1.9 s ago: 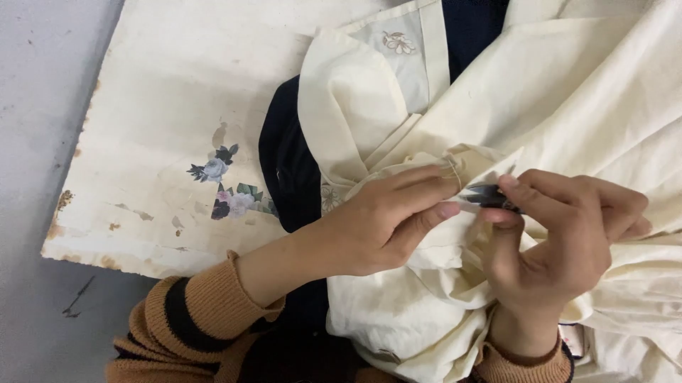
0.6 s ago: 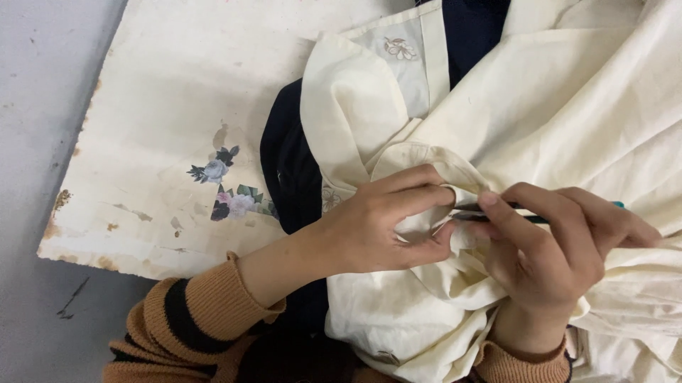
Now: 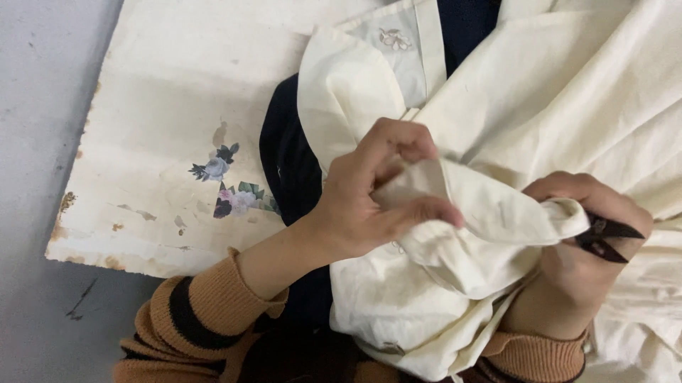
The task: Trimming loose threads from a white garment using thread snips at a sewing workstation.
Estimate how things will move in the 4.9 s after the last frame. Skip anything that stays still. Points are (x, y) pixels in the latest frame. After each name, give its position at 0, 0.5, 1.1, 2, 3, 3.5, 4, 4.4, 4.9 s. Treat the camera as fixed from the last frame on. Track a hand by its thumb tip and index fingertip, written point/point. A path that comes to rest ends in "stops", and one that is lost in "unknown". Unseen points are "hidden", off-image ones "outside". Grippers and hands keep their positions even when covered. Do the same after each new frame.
cream-white embroidered garment: (506, 149) (516, 146) (588, 174) (524, 156) (526, 149) (527, 152) (523, 152) stops
black and teal thread snips: (599, 234) (571, 244) (580, 284) (506, 215) (622, 321) (543, 231) (547, 280) (536, 285) (564, 285)
left hand: (453, 227)/(427, 156) (448, 185)/(456, 175) (479, 211)/(487, 193) (448, 221)/(464, 199) (446, 218)/(460, 197) (453, 221)/(468, 197) (460, 228)/(476, 203) (466, 251)/(477, 226) (456, 219)/(466, 199)
right hand: (532, 218)/(530, 199) (501, 217)/(528, 188) (534, 295)/(542, 224) (504, 234)/(521, 207) (561, 278)/(561, 255) (546, 217)/(551, 218) (487, 222)/(505, 214) (515, 221)/(514, 222) (502, 225)/(517, 214)

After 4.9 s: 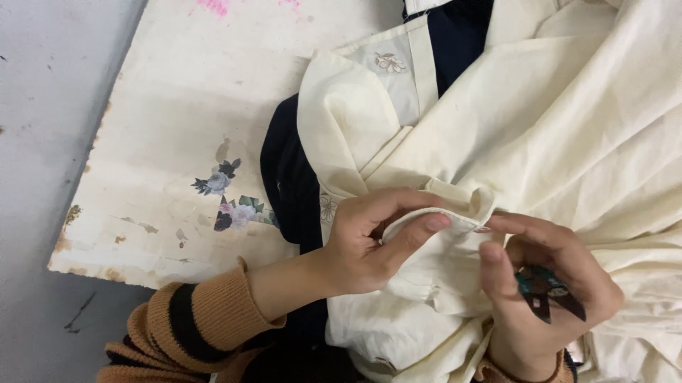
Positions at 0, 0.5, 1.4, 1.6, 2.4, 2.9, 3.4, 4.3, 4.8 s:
cream-white embroidered garment: (501, 168) (503, 169) (497, 168) (494, 167) (493, 172) (484, 166) (482, 166) (522, 173) (511, 170)
black and teal thread snips: (545, 290) (517, 279) (504, 234) (619, 257) (457, 277) (533, 261) (633, 268) (550, 316) (559, 295)
left hand: (439, 227)/(450, 208) (450, 248)/(460, 221) (446, 224)/(450, 226) (428, 210)/(444, 201) (412, 192)/(422, 183) (460, 261)/(467, 232) (429, 212)/(431, 203) (423, 203)/(403, 235) (426, 204)/(385, 240)
right hand: (485, 233)/(500, 222) (499, 221)/(500, 227) (513, 226)/(512, 229) (619, 252)/(606, 239) (393, 260)/(407, 240) (490, 233)/(505, 226) (544, 268)/(567, 250) (521, 268)/(528, 266) (531, 267)/(526, 248)

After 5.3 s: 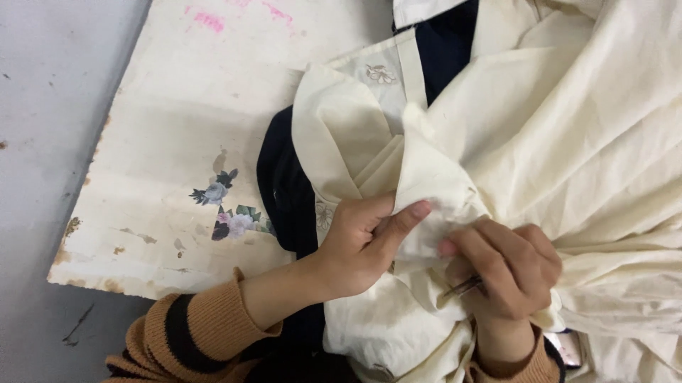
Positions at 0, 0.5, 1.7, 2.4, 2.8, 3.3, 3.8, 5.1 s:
cream-white embroidered garment: (493, 179) (494, 178) (538, 209) (516, 188) (501, 175) (493, 168) stops
black and teal thread snips: (471, 284) (486, 265) (671, 318) (597, 265) (517, 262) (513, 269) (522, 320) (588, 271)
left hand: (420, 211)/(400, 242) (429, 219)/(403, 230) (426, 203)/(430, 211) (407, 207)/(411, 210) (413, 234)/(428, 227) (429, 242)/(437, 228) (427, 238)/(432, 228) (410, 208)/(424, 207)
right hand: (454, 237)/(465, 231) (458, 228)/(474, 210) (675, 268)/(604, 266) (553, 234)/(543, 217) (473, 232)/(470, 228) (454, 244)/(480, 223) (476, 313)/(477, 273) (558, 218)/(542, 224)

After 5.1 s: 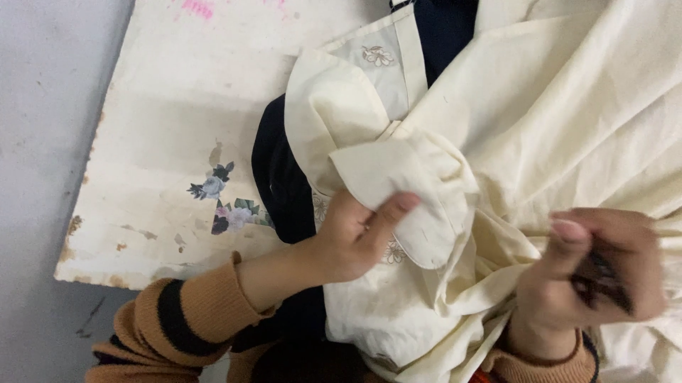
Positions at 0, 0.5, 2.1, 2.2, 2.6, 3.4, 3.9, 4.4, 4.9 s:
cream-white embroidered garment: (493, 167) (505, 175) (495, 170) (500, 170) (500, 169) (491, 165) (493, 164) (557, 237) hidden
black and teal thread snips: (597, 279) (522, 287) (579, 265) (498, 261) (571, 291) (526, 293) (513, 271) (657, 298) hidden
left hand: (408, 208)/(423, 207) (426, 209)/(419, 175) (424, 221)/(409, 173) (429, 227)/(427, 197) (428, 242)/(397, 176) (418, 215)/(347, 109) (431, 227)/(380, 121) (486, 277)/(486, 254) unknown
right hand: (566, 221)/(549, 226) (472, 259)/(473, 242) (584, 265)/(634, 260) (457, 250)/(523, 213) (546, 258)/(528, 245) (486, 267)/(480, 259) (483, 228)/(470, 236) outside/(665, 237) unknown

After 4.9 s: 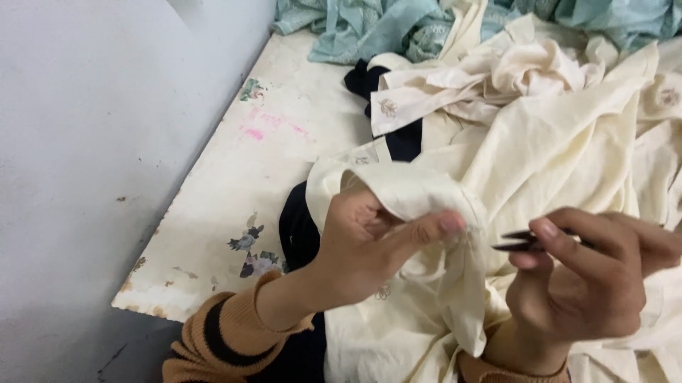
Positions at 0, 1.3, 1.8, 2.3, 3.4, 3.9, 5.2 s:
cream-white embroidered garment: (496, 213) (448, 244) (445, 241) (440, 232) (435, 241) (430, 243) (451, 230)
black and teal thread snips: (531, 240) (505, 233) (518, 232) hidden (463, 228) (455, 223) (567, 251)
left hand: (453, 232)/(448, 224) (424, 186)/(410, 212) (430, 196)/(411, 213) (409, 176)/(384, 206) (422, 193)/(377, 219) (421, 191)/(379, 222) (424, 196)/(394, 230)
right hand: (524, 236)/(536, 230) (468, 198)/(464, 213) (470, 196)/(473, 215) (548, 204)/(542, 193) (471, 218)/(471, 216) (456, 218)/(458, 216) (529, 201)/(523, 214)

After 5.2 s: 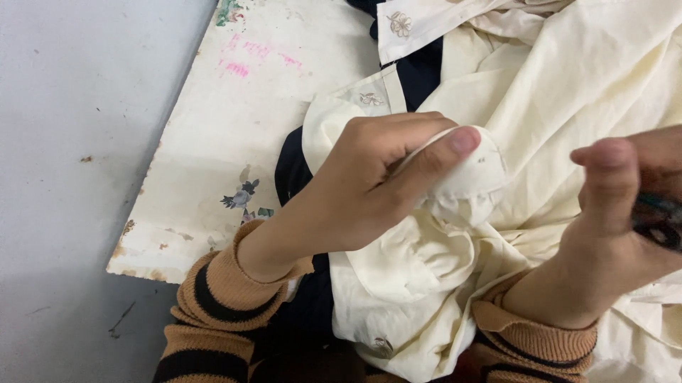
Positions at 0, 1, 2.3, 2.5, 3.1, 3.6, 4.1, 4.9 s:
cream-white embroidered garment: (506, 197) (481, 200) (498, 196) (517, 184) (494, 199) (534, 118) (552, 176) (490, 162)
black and teal thread snips: (655, 213) (525, 148) (608, 208) (549, 213) (537, 153) (511, 193) (495, 148) (451, 210)
left hand: (467, 143)/(412, 193) (449, 129)/(390, 188) (464, 137)/(463, 170) (469, 135)/(463, 179) (468, 129)/(423, 188) (453, 107)/(448, 134) (425, 108)/(399, 116) (405, 152)/(382, 167)
right hand: (610, 142)/(587, 161) (515, 155)/(525, 124) (554, 130)/(553, 149) (481, 160)/(518, 135) (523, 125)/(531, 132) (456, 198)/(468, 154) (453, 125)/(456, 121) (410, 169)/(416, 168)

